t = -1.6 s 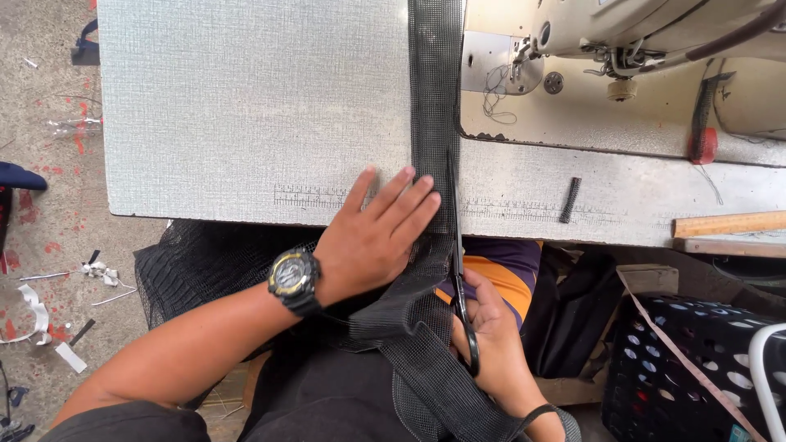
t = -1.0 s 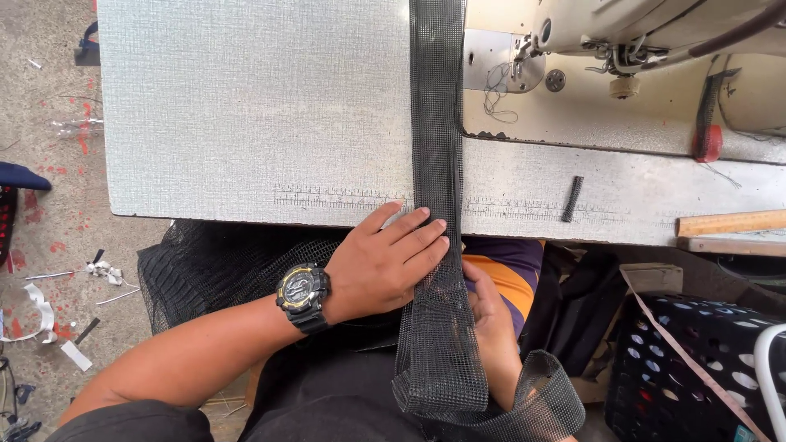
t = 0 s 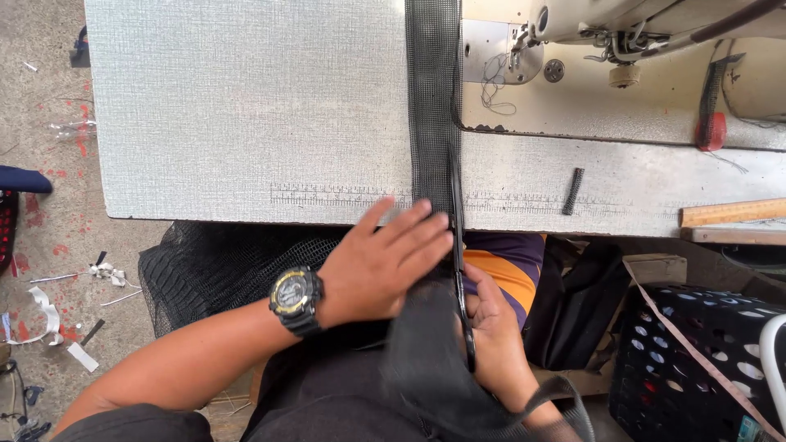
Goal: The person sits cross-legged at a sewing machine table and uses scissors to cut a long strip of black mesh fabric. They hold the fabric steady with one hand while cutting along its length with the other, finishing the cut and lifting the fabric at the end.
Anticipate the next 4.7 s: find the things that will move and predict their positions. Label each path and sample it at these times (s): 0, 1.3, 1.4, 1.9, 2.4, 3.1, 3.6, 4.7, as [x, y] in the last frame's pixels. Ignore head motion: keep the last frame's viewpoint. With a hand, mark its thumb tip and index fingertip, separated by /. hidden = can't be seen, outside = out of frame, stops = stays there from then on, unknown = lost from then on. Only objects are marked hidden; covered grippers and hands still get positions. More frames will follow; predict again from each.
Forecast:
left hand: [410, 277]/[451, 238] [431, 267]/[444, 228] [430, 272]/[442, 230] [425, 294]/[444, 259] [435, 234]/[443, 217] [442, 276]/[455, 257] [409, 227]/[439, 192] [417, 312]/[448, 279]
right hand: [441, 313]/[456, 265] [500, 286]/[489, 261] [490, 278]/[483, 258] [462, 352]/[461, 310] [447, 305]/[454, 264] [431, 291]/[436, 263] [450, 307]/[464, 264] [449, 292]/[461, 259]

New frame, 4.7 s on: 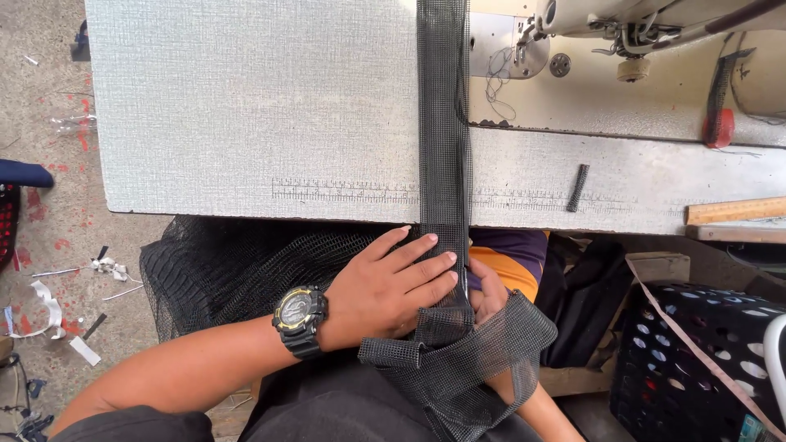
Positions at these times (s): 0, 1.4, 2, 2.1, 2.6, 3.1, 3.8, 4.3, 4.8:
left hand: [420, 311]/[452, 278] [423, 314]/[448, 289] [438, 255]/[453, 234] [418, 225]/[449, 201] [433, 258]/[446, 239] [426, 226]/[452, 202] [430, 275]/[452, 249] [429, 269]/[452, 246] [421, 293]/[456, 267]
right hand: [452, 291]/[464, 258] [451, 306]/[463, 260] [451, 308]/[465, 260] [451, 314]/[464, 262] [447, 300]/[464, 257] [444, 303]/[451, 265] [454, 294]/[464, 260] [449, 303]/[465, 264] [448, 302]/[462, 257]

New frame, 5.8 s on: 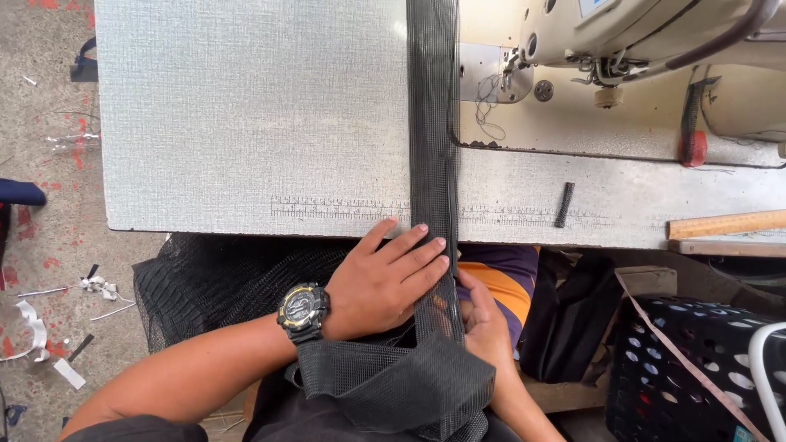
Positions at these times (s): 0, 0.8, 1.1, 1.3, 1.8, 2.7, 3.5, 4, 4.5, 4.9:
left hand: [430, 291]/[445, 262] [427, 323]/[448, 298] [420, 311]/[454, 263] [421, 248]/[449, 215] [428, 268]/[442, 239] [411, 243]/[444, 210] [427, 274]/[445, 256] [422, 290]/[443, 266] [433, 294]/[446, 265] [425, 265]/[444, 243]
right hand: [428, 324]/[454, 269] [431, 316]/[456, 267] [438, 325]/[453, 273] [445, 323]/[446, 282] [426, 328]/[451, 273] [435, 322]/[450, 284] [428, 320]/[453, 277] [428, 324]/[452, 273] [428, 310]/[449, 275] [434, 319]/[449, 274]

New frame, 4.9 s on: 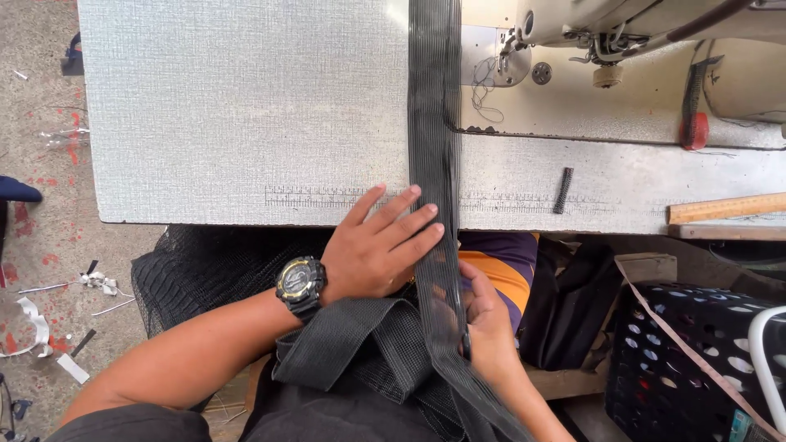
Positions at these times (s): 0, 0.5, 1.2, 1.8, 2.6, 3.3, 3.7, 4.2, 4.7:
long black mesh strip: [437, 250] [437, 241] [434, 242] [416, 248] [437, 249] stops
left hand: [421, 252]/[440, 230] [428, 271]/[441, 250] [430, 306]/[442, 285] [391, 282]/[402, 268] [420, 267]/[442, 232] [423, 285]/[444, 249] [422, 287]/[447, 249] [438, 242]/[445, 217] [432, 275]/[452, 242]
right hand: [432, 307]/[447, 262] [438, 306]/[450, 263] [426, 306]/[453, 252] [448, 302]/[458, 260] [434, 299]/[449, 254] [434, 300]/[451, 254] [439, 307]/[451, 262] [439, 313]/[452, 272] [435, 317]/[457, 263]

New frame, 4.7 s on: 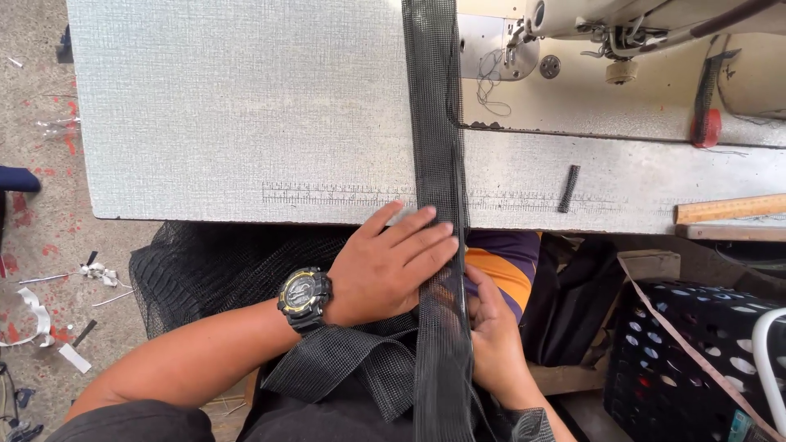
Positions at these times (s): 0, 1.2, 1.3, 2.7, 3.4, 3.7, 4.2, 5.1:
long black mesh strip: [442, 250] [437, 252] [437, 255] [441, 269] [438, 273] [436, 281] [431, 288] [436, 293]
left hand: [434, 277]/[455, 244] [422, 248]/[452, 226] [417, 259]/[453, 233] [434, 263]/[449, 240] [425, 240]/[442, 217] [426, 259]/[443, 233] [430, 250]/[441, 222] [433, 257]/[447, 228]
right hand: [436, 318]/[460, 263] [435, 307]/[455, 260] [432, 305]/[450, 256] [431, 300]/[456, 255] [434, 311]/[456, 262] [449, 315]/[459, 259] [437, 317]/[462, 261] [431, 300]/[448, 256]

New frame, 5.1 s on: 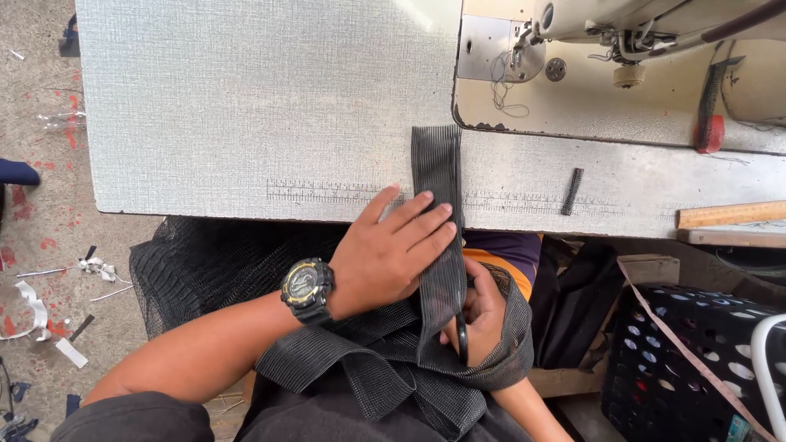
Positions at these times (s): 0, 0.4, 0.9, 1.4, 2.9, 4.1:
black-handled tailor scissors: [459, 260] [458, 262] [456, 249] [425, 259] [364, 305] hidden
long black mesh strip: [440, 295] [439, 298] [416, 301] [328, 301] [290, 313] [379, 305]
left hand: [438, 258]/[452, 229] [429, 265]/[449, 239] [393, 266]/[403, 237] [300, 232]/[292, 228] [263, 240]/[276, 219] [357, 187]/[349, 96]
right hand: [435, 301]/[451, 258] [439, 326]/[454, 259] [439, 303]/[457, 257] [411, 337]/[435, 274] [378, 370]/[382, 299] unknown

